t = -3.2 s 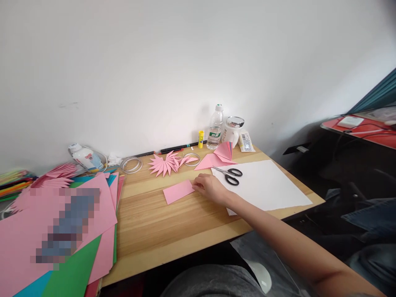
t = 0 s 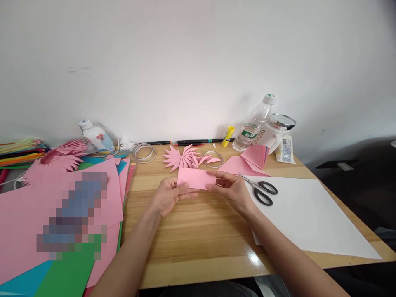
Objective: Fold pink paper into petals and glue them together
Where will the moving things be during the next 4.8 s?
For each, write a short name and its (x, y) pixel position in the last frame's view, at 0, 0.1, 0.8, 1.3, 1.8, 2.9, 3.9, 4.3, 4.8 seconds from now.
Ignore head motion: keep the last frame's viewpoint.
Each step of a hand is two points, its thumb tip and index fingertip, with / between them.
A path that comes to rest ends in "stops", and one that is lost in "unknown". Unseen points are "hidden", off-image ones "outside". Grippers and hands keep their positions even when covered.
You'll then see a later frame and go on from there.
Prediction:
folded pink paper rectangle: (196, 179) (196, 178) (180, 176) (173, 173) (176, 175) (172, 166) stops
black-handled scissors: (259, 189) (259, 189) (259, 189) (259, 190) (229, 179) (203, 194) stops
left hand: (193, 185)/(195, 180) (191, 183)/(194, 181) (189, 177)/(188, 173) (181, 173)/(182, 172) (185, 176)/(185, 173) (187, 178)/(188, 183) stops
right hand: (208, 189)/(206, 174) (208, 188)/(207, 173) (216, 182)/(211, 179) (267, 196)/(263, 188) (232, 191)/(223, 173) (200, 207)/(193, 191) (199, 206)/(190, 194) (198, 208)/(191, 196) (199, 208)/(192, 199)

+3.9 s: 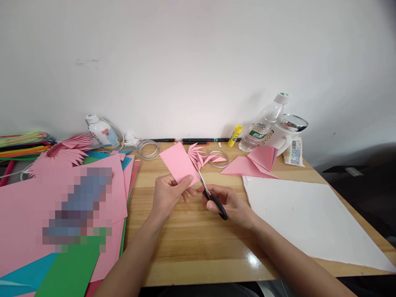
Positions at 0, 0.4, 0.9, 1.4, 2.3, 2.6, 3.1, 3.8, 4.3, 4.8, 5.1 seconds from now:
folded pink paper rectangle: (180, 166) (180, 165) (180, 166) (180, 166) (180, 166) (182, 169) (184, 170) (185, 170) (184, 172) (188, 177) (187, 177)
left hand: (195, 178)/(195, 184) (194, 177)/(195, 184) (195, 178)/(195, 183) (195, 178)/(194, 184) (195, 178)/(194, 183) (197, 180)/(195, 184) (200, 182)/(200, 185) (200, 182)/(199, 187) (193, 176)/(191, 175) (199, 182)/(195, 180) (198, 183)/(195, 179)
right hand: (207, 205)/(196, 193) (205, 207)/(197, 194) (206, 207)/(198, 197) (206, 207)/(197, 196) (205, 206)/(197, 197) (205, 206)/(197, 196) (206, 205)/(197, 194) (206, 205)/(197, 195) (206, 207)/(198, 198) (205, 207)/(203, 204) (204, 208)/(206, 207)

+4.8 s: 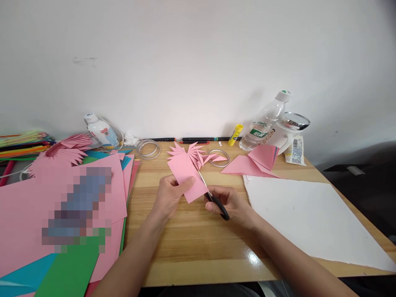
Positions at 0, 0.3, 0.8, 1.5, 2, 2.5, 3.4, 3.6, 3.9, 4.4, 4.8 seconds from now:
folded pink paper rectangle: (187, 177) (187, 176) (188, 177) (192, 183) (191, 183) (190, 182) (196, 187) (196, 187) (196, 184) (195, 185) (196, 188)
black-handled scissors: (210, 195) (209, 194) (211, 194) (213, 196) (214, 196) (212, 194) (219, 186) (220, 187) (221, 186) (218, 199) (219, 202)
left hand: (199, 182)/(195, 179) (198, 182)/(195, 179) (199, 181)/(196, 178) (198, 181)/(194, 181) (199, 181)/(195, 181) (197, 179)/(194, 179) (191, 173)/(192, 178) (190, 172)/(192, 177) (199, 179)/(199, 179) (195, 179)/(195, 183) (197, 180)/(196, 187)
right hand: (205, 207)/(203, 204) (205, 208)/(206, 207) (205, 207)/(213, 210) (205, 210)/(198, 199) (206, 208)/(198, 203) (206, 208)/(203, 202) (208, 198)/(209, 188) (209, 197)/(209, 188) (210, 194)/(210, 184) (208, 212)/(200, 198) (205, 213)/(201, 201)

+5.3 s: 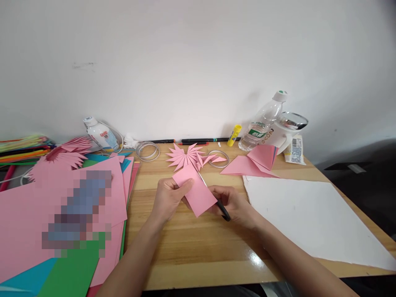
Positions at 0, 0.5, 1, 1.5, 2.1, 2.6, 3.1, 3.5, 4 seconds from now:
folded pink paper rectangle: (195, 189) (195, 188) (191, 179) (197, 181) (204, 180) (194, 178) stops
black-handled scissors: (217, 200) (217, 192) (245, 181) (249, 180) (255, 178) stops
left hand: (195, 182)/(194, 190) (196, 181)/(197, 187) (190, 174)/(198, 180) (192, 176)/(203, 183) (191, 175)/(192, 180) (196, 179)/(193, 170) (197, 181)/(192, 176) (199, 183)/(193, 175) (199, 182)/(196, 171)
right hand: (206, 216)/(201, 202) (211, 197)/(208, 187) (248, 184)/(244, 172) (236, 175)/(232, 169) (210, 185)/(207, 186) (201, 196)/(198, 179) (204, 193)/(198, 180) (204, 193)/(198, 180) (208, 187)/(200, 177)

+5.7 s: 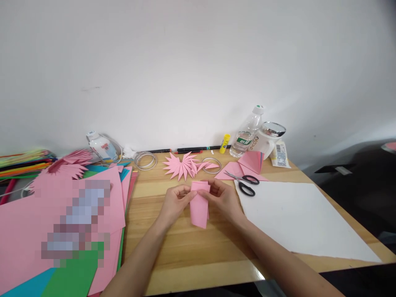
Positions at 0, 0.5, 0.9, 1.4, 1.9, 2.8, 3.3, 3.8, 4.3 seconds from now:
folded pink paper rectangle: (199, 204) (200, 207) (200, 207) (199, 207) (200, 199) (200, 200) (197, 190) stops
left hand: (199, 193)/(199, 194) (200, 194)/(198, 196) (199, 194)/(196, 199) (198, 192)/(189, 201) (197, 192)/(196, 193) (195, 190)/(194, 190) (188, 184)/(187, 183) stops
right hand: (201, 193)/(202, 184) (199, 194)/(206, 196) (200, 193)/(204, 197) (198, 197)/(200, 198) (200, 196)/(200, 193) (201, 196)/(200, 193) (206, 185)/(207, 184) (208, 183)/(209, 186) (209, 182)/(208, 184)

